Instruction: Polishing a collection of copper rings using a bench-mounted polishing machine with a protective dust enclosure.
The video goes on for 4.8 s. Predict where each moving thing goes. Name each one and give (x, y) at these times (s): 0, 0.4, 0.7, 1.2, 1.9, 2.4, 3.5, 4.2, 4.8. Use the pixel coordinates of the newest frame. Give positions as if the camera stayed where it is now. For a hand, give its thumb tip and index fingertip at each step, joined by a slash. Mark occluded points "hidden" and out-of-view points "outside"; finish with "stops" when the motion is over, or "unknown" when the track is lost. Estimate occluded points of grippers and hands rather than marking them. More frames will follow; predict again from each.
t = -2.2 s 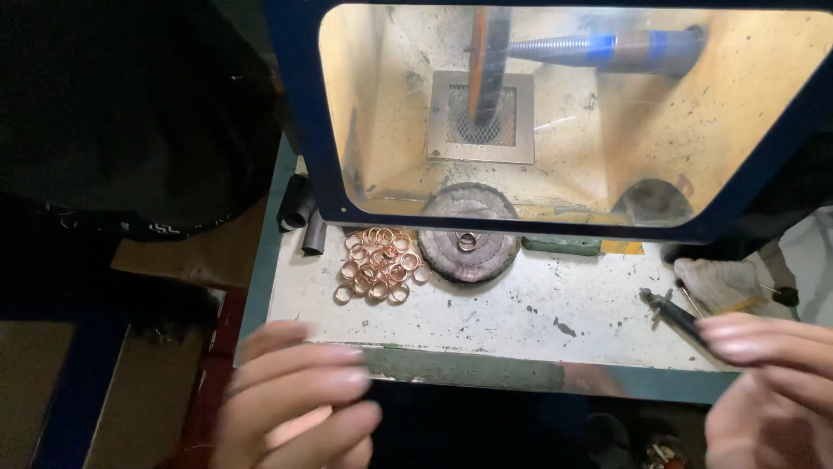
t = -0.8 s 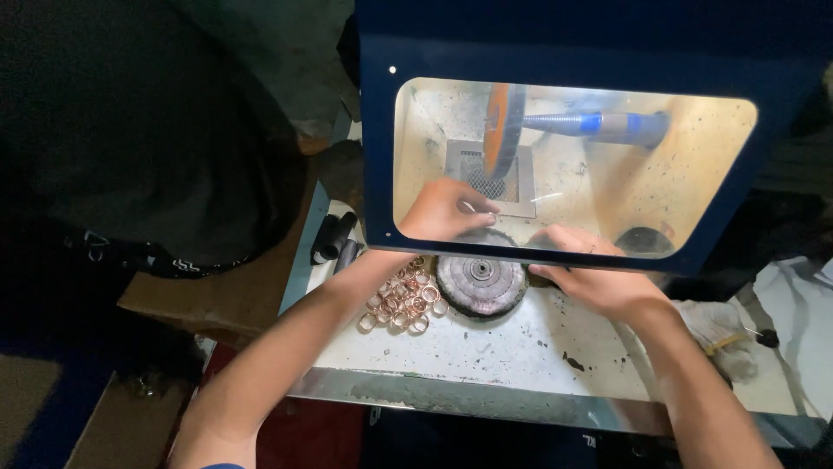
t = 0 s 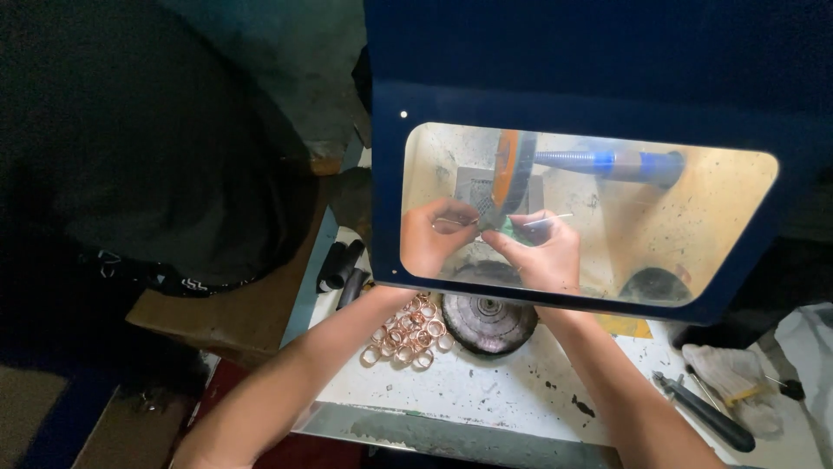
copper ring: (478, 224) (492, 226) (500, 226) (500, 222) (494, 216) (499, 227) stops
green polishing compound bar: (528, 231) (542, 228) (535, 254) hidden hidden hidden hidden hidden hidden
left hand: (481, 226)/(476, 206) (494, 226)/(484, 214) (498, 229)/(490, 214) (503, 218)/(492, 210) (493, 218)/(487, 207) (500, 232)/(491, 217) (500, 223)/(494, 211) (502, 223)/(495, 214) (502, 224)/(497, 218)
right hand: (478, 228)/(509, 219) (505, 229)/(534, 215) (524, 267)/(530, 249) (496, 223)/(498, 215) (494, 217)/(494, 208) (504, 231)/(500, 224) (496, 229)/(495, 218) (505, 228)/(498, 219) (506, 228)/(500, 219)

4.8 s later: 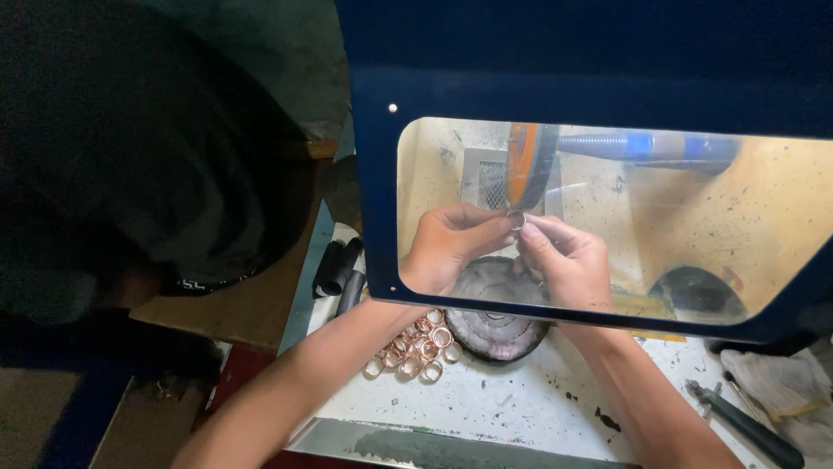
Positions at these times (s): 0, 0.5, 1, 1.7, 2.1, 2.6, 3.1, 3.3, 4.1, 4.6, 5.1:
left hand: (518, 223)/(512, 214) (514, 225)/(509, 212) (521, 226)/(513, 211) (513, 225)/(506, 218) (520, 219)/(513, 204) (515, 217)/(505, 198) (517, 218)/(509, 205) (517, 227)/(511, 206) (520, 226)/(510, 217) stops

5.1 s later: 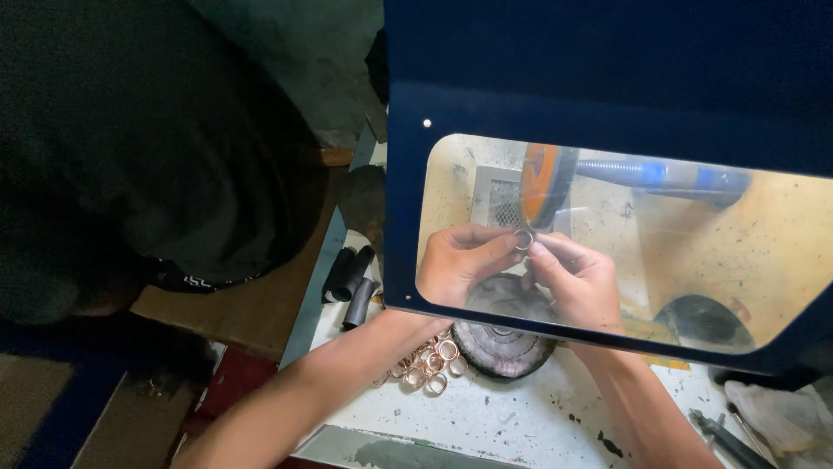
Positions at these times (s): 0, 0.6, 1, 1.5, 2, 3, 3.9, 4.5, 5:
left hand: (526, 240)/(518, 232) (528, 247)/(519, 225) (528, 236)/(516, 221) (528, 232)/(519, 222) (526, 242)/(519, 232) (527, 236)/(518, 217) (532, 238)/(521, 221) (529, 230)/(515, 214) (532, 234)/(521, 225)

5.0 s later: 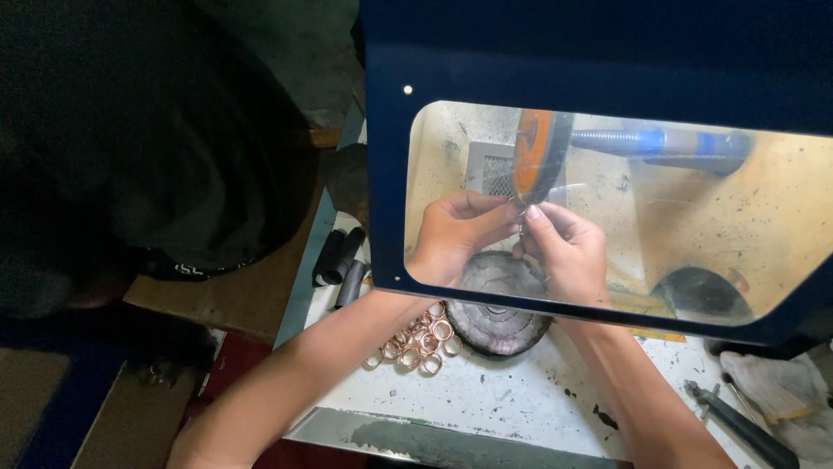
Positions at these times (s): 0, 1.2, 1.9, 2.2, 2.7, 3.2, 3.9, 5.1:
copper ring: (521, 208) (522, 211) (519, 208) (515, 208) (518, 229) (518, 224) (523, 213) (520, 228)
left hand: (524, 209)/(512, 200) (526, 224)/(511, 185) (518, 207)/(496, 177) (516, 205)/(494, 178) (519, 243)/(513, 184) (515, 221)/(520, 206) (517, 217)/(506, 200) (520, 239)/(520, 206)
right hand: (529, 210)/(520, 202) (526, 220)/(520, 207) (518, 217)/(518, 208) (513, 213)/(514, 206) (512, 240)/(512, 221) (521, 233)/(514, 215) (514, 222)/(522, 204) (513, 239)/(513, 221)

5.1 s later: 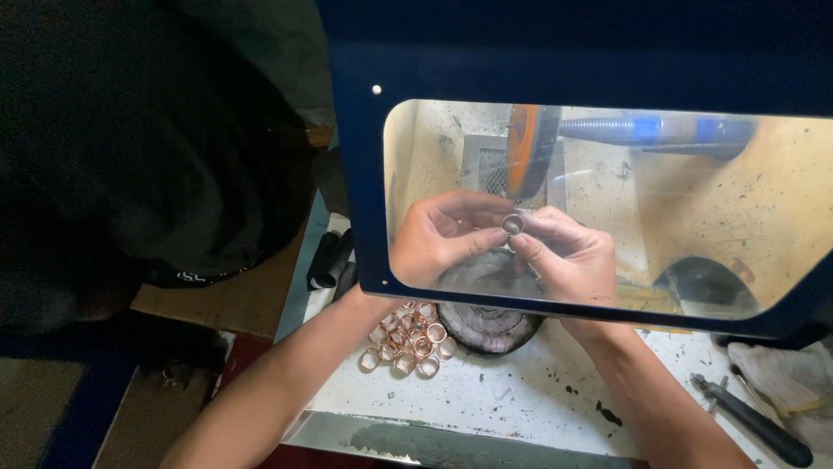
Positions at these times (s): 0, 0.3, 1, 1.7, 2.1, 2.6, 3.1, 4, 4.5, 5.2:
copper ring: (512, 224) (513, 212) (517, 207) (513, 205) (516, 208) (509, 210) (506, 209) (515, 206) (512, 207) (509, 211)
left hand: (511, 236)/(511, 201) (509, 219)/(506, 205) (513, 208)/(506, 199) (512, 201)/(504, 196) (510, 211)/(503, 203) (515, 216)/(506, 199) (523, 222)/(513, 194) (513, 212)/(507, 200) stops
right hand: (506, 235)/(505, 217) (518, 218)/(510, 208) (524, 214)/(514, 206) (514, 211)/(508, 205) (523, 213)/(519, 203) (508, 222)/(509, 206) (510, 218)/(507, 200) (525, 214)/(518, 202) (511, 222)/(518, 206) (514, 223)/(514, 206)

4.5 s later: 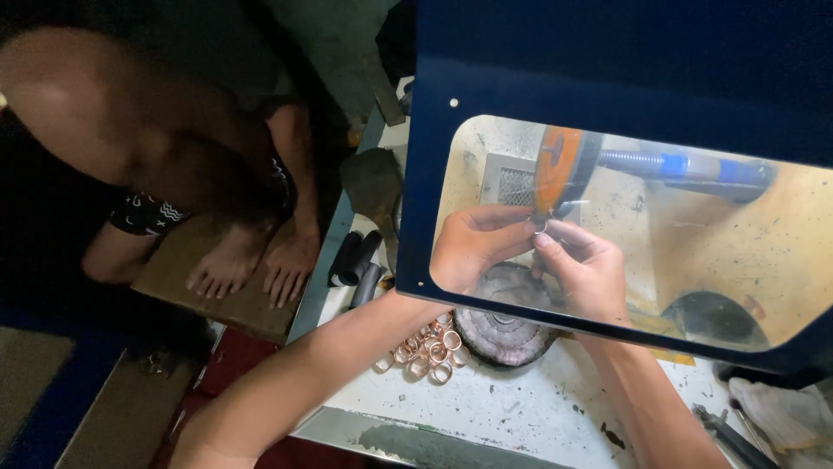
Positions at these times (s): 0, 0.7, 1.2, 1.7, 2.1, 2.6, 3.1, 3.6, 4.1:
right hand: (535, 239)/(540, 225) (538, 241)/(538, 225) (543, 233)/(541, 219) (550, 228)/(543, 219) (539, 237)/(538, 224) (539, 236)/(543, 222) (538, 239)/(538, 223) (548, 231)/(541, 219) (540, 233)/(537, 219)

